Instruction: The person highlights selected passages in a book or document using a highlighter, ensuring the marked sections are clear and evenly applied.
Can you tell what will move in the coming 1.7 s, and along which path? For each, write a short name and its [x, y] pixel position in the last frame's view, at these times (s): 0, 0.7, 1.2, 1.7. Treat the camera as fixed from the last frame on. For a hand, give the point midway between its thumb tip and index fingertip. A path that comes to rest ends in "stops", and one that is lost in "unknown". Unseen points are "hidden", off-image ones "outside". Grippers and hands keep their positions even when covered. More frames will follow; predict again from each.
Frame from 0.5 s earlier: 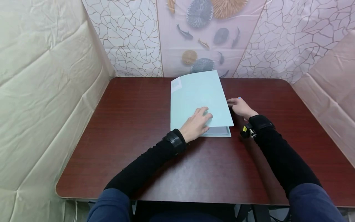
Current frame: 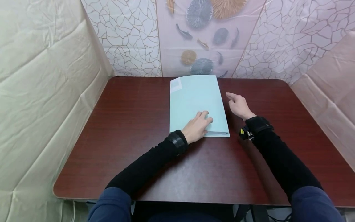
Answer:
right hand: [231, 97] [221, 103] [216, 99] unknown

